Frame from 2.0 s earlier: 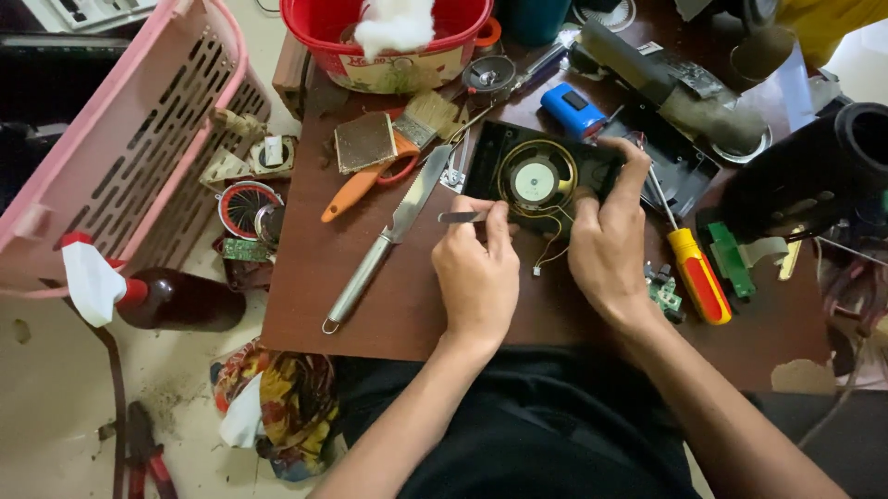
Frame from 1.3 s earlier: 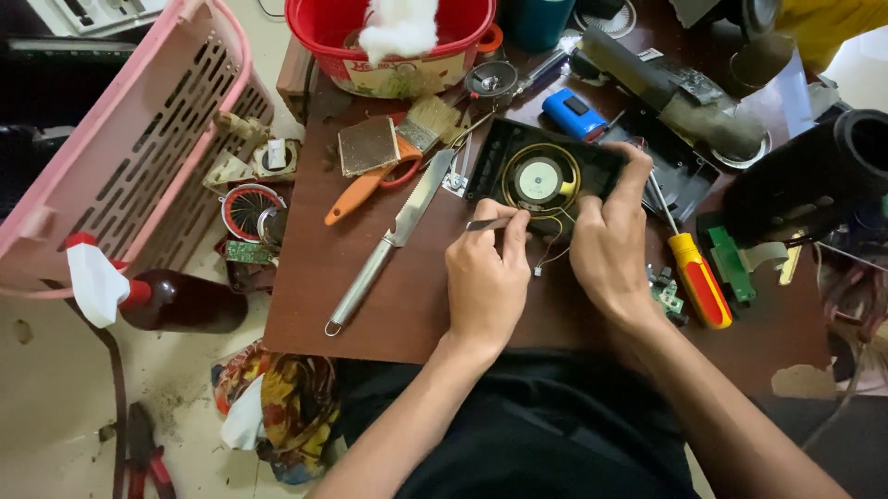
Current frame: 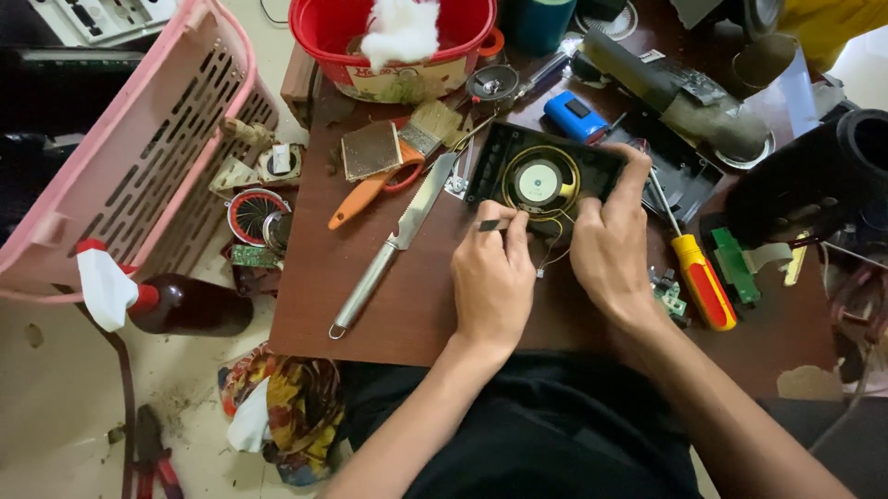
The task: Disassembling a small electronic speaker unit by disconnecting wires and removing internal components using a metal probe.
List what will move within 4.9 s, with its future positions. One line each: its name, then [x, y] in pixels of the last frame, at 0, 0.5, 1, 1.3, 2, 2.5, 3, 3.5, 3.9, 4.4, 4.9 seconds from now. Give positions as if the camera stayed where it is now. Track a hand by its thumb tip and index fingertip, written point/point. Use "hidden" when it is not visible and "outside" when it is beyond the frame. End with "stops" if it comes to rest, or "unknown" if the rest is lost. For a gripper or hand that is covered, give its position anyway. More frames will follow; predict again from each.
metal tweezers (probe): [499, 223] [476, 220] [481, 214] [480, 217] [479, 212] [485, 216] [476, 215] [469, 218] [484, 224] [469, 219] [498, 233]

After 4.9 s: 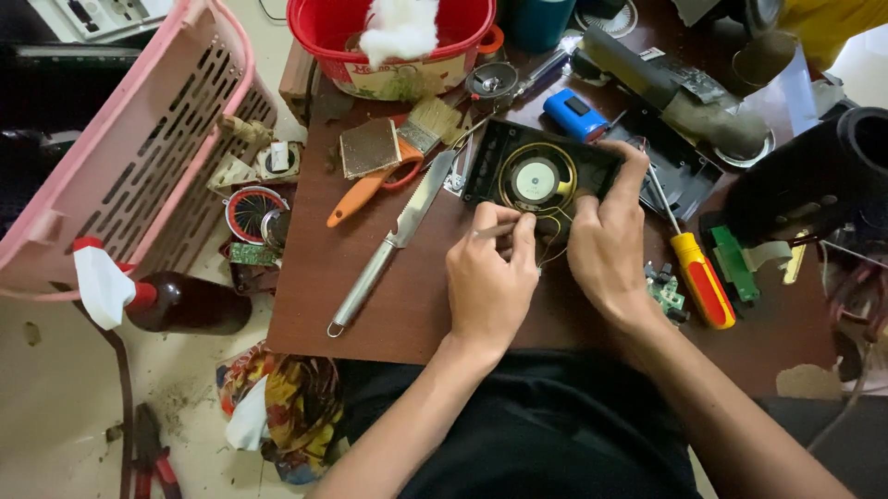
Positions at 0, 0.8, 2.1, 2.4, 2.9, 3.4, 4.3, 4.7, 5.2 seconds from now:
metal tweezers (probe): [497, 230] [473, 221] [509, 235] [498, 224] [503, 236] [508, 243] [518, 246] [523, 245] [499, 231]
left hand: [528, 215]/[520, 223] [504, 210]/[509, 219] [519, 221]/[517, 223] [525, 217]/[516, 220] [529, 222]/[517, 221] [532, 228]/[520, 227] [535, 224]/[526, 226] [526, 223]/[523, 227] [509, 212]/[507, 217]

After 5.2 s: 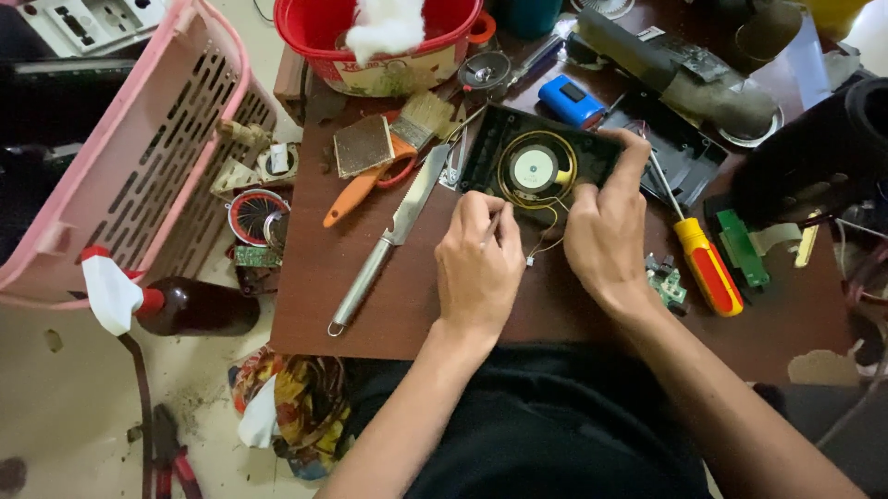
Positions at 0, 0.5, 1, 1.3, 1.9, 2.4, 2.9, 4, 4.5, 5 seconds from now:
metal tweezers (probe): [493, 226] [508, 236] [503, 233] [494, 229] [486, 228] [463, 223] [497, 220] [492, 224] [465, 218] [496, 228]
left hand: [501, 207]/[499, 212] [534, 219]/[521, 218] [512, 213]/[510, 217] [506, 211]/[502, 213] [496, 205]/[494, 211] [486, 202]/[484, 206] [521, 216]/[508, 208] [496, 206]/[494, 208] [483, 200]/[479, 202] [524, 219]/[507, 214]

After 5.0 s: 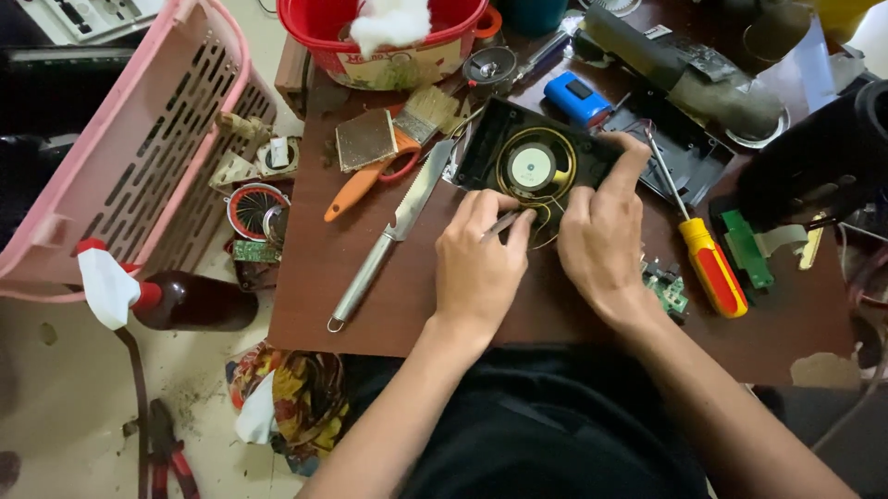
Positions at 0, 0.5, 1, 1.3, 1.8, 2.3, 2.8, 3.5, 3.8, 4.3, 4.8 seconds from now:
metal tweezers (probe): [501, 225] [502, 223] [449, 203] [453, 196] [458, 201] [453, 199] [442, 195] [445, 203] [445, 194] stops
left hand: [530, 216]/[513, 211] [522, 213]/[510, 207] [500, 194]/[486, 197] [494, 205]/[492, 199] [498, 206]/[494, 200] [488, 204]/[489, 200] [478, 192]/[477, 189] [477, 202]/[477, 200] [480, 202]/[484, 200] [483, 200]/[484, 199] [489, 202]/[497, 202]
right hand: [595, 201]/[604, 140] [591, 201]/[604, 139] [590, 195]/[603, 137] [591, 196]/[601, 136] [590, 197]/[600, 139] [592, 195]/[601, 139] [580, 182]/[595, 137] [555, 195]/[592, 138] [552, 202]/[591, 134] stops

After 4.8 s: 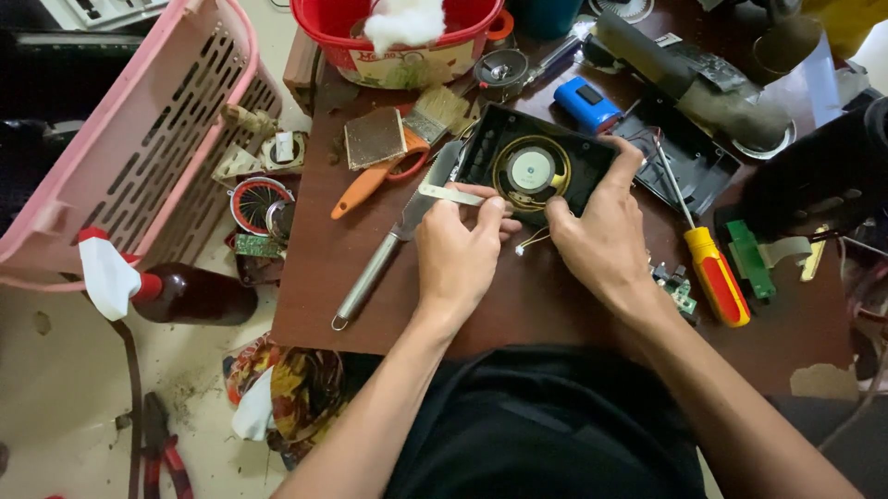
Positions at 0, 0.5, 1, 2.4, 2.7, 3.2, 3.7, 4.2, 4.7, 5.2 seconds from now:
metal tweezers (probe): [459, 197] [460, 196] [452, 207] [489, 225] [478, 212] [475, 207] [459, 206] [462, 204] [461, 204] [456, 211]
left hand: [499, 204]/[506, 204] [498, 204]/[502, 204] [488, 207]/[492, 203] [499, 212]/[496, 209] [507, 213]/[503, 212] [507, 210]/[499, 207] [491, 203]/[485, 202] [501, 203]/[494, 204] [496, 202]/[492, 204] [491, 206]/[487, 207]

